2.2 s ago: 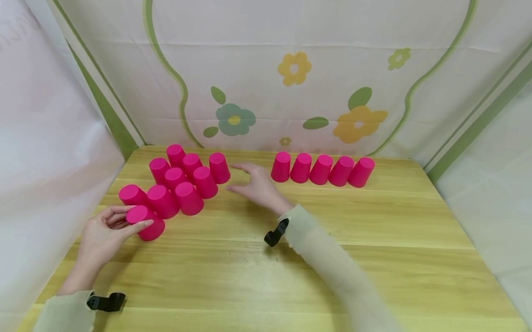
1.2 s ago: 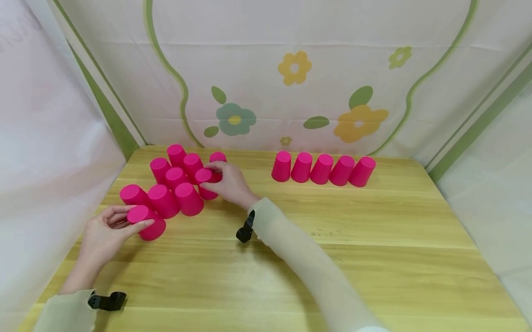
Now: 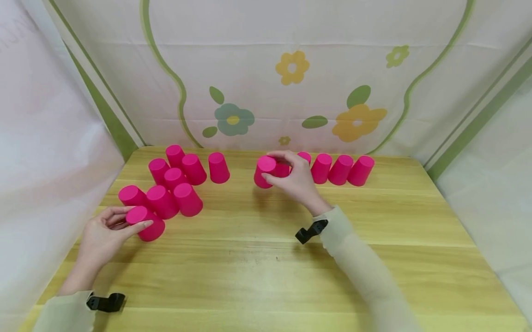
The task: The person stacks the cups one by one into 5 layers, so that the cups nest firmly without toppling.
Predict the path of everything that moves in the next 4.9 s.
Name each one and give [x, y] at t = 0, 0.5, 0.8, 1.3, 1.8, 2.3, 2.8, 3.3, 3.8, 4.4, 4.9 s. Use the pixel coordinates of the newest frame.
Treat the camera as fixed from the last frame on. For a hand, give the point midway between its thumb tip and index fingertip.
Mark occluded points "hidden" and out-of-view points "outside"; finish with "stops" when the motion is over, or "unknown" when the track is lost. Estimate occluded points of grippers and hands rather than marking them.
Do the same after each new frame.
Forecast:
pink plastic cup: [265, 172] [299, 172] [321, 167] [361, 155] [367, 151] stops
pink plastic cup: [145, 224] [145, 224] [146, 224] [161, 227] [196, 219] [241, 190] [272, 163] [294, 143] stops
left hand: [137, 218] [137, 218] [137, 218] [153, 219] [193, 211] [240, 182] [275, 152] [299, 129] [302, 127] [301, 131] [294, 128]
right hand: [264, 164] [302, 163] [327, 158] [370, 142] [377, 136] stops

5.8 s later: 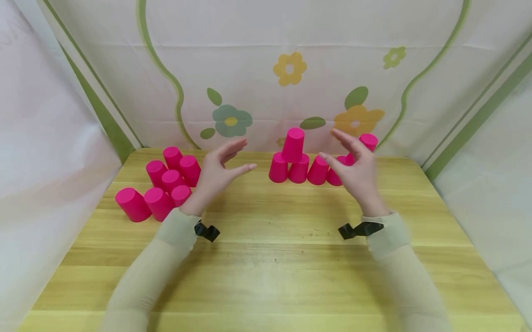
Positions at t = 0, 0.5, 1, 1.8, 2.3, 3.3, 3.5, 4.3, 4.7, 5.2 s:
pink plastic cup: [182, 196] [182, 196] [182, 196] [182, 196] [182, 196] [186, 202] [186, 201] [202, 197] [216, 197] [240, 193]
left hand: [249, 151] [213, 170] [172, 181] [156, 190] [158, 196] stops
right hand: [329, 143] [286, 168] [259, 183] [224, 195] [203, 197] [181, 194] [180, 193] [198, 190] [214, 190] [240, 186]

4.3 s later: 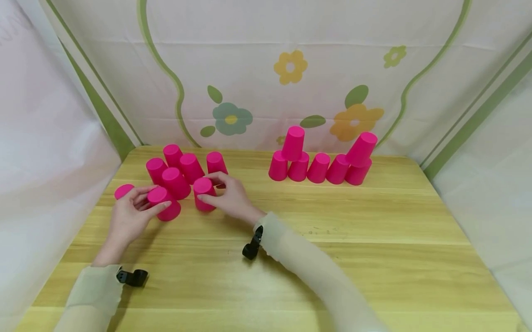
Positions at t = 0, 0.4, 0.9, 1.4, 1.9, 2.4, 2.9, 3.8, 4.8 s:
pink plastic cup: [205, 195] [218, 194] [242, 190] [272, 192] [293, 192] [315, 186] [339, 167] [347, 136] [338, 148]
pink plastic cup: [164, 204] [164, 204] [164, 204] [163, 203] [164, 204] [164, 204] [164, 204] [164, 204] [178, 203]
left hand: [158, 196] [158, 196] [158, 196] [159, 196] [158, 196] [158, 195] [158, 195] [158, 196] [175, 194]
right hand: [198, 188] [214, 188] [240, 184] [272, 185] [295, 183] [321, 177] [347, 159] [357, 124] [346, 135]

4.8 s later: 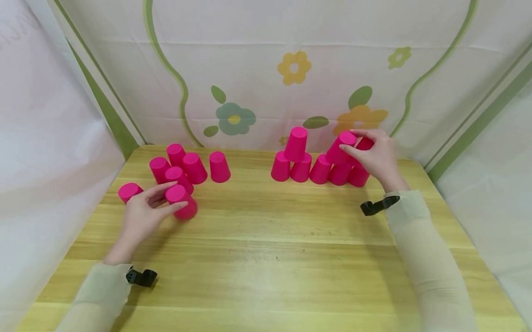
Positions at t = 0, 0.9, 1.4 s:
pink plastic cup: [181, 202] [229, 183] [266, 168]
left hand: [178, 193] [228, 175] [266, 160]

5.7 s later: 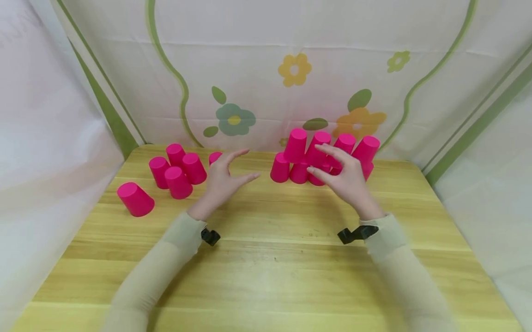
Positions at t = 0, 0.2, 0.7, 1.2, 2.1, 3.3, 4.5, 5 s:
pink plastic cup: [214, 159] [214, 159] [214, 159] [214, 159] [219, 168] [227, 171] [268, 168] [298, 170]

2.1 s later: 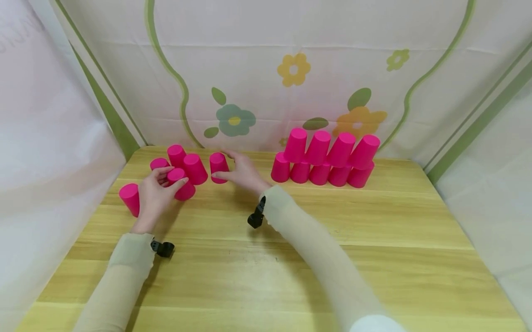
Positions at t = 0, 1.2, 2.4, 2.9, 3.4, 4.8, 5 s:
pink plastic cup: [219, 168] [227, 171] [266, 168] [296, 169] [326, 161] [368, 123] [368, 124]
right hand: [214, 161] [223, 161] [265, 158] [299, 160] [333, 149] [379, 107] [378, 108]

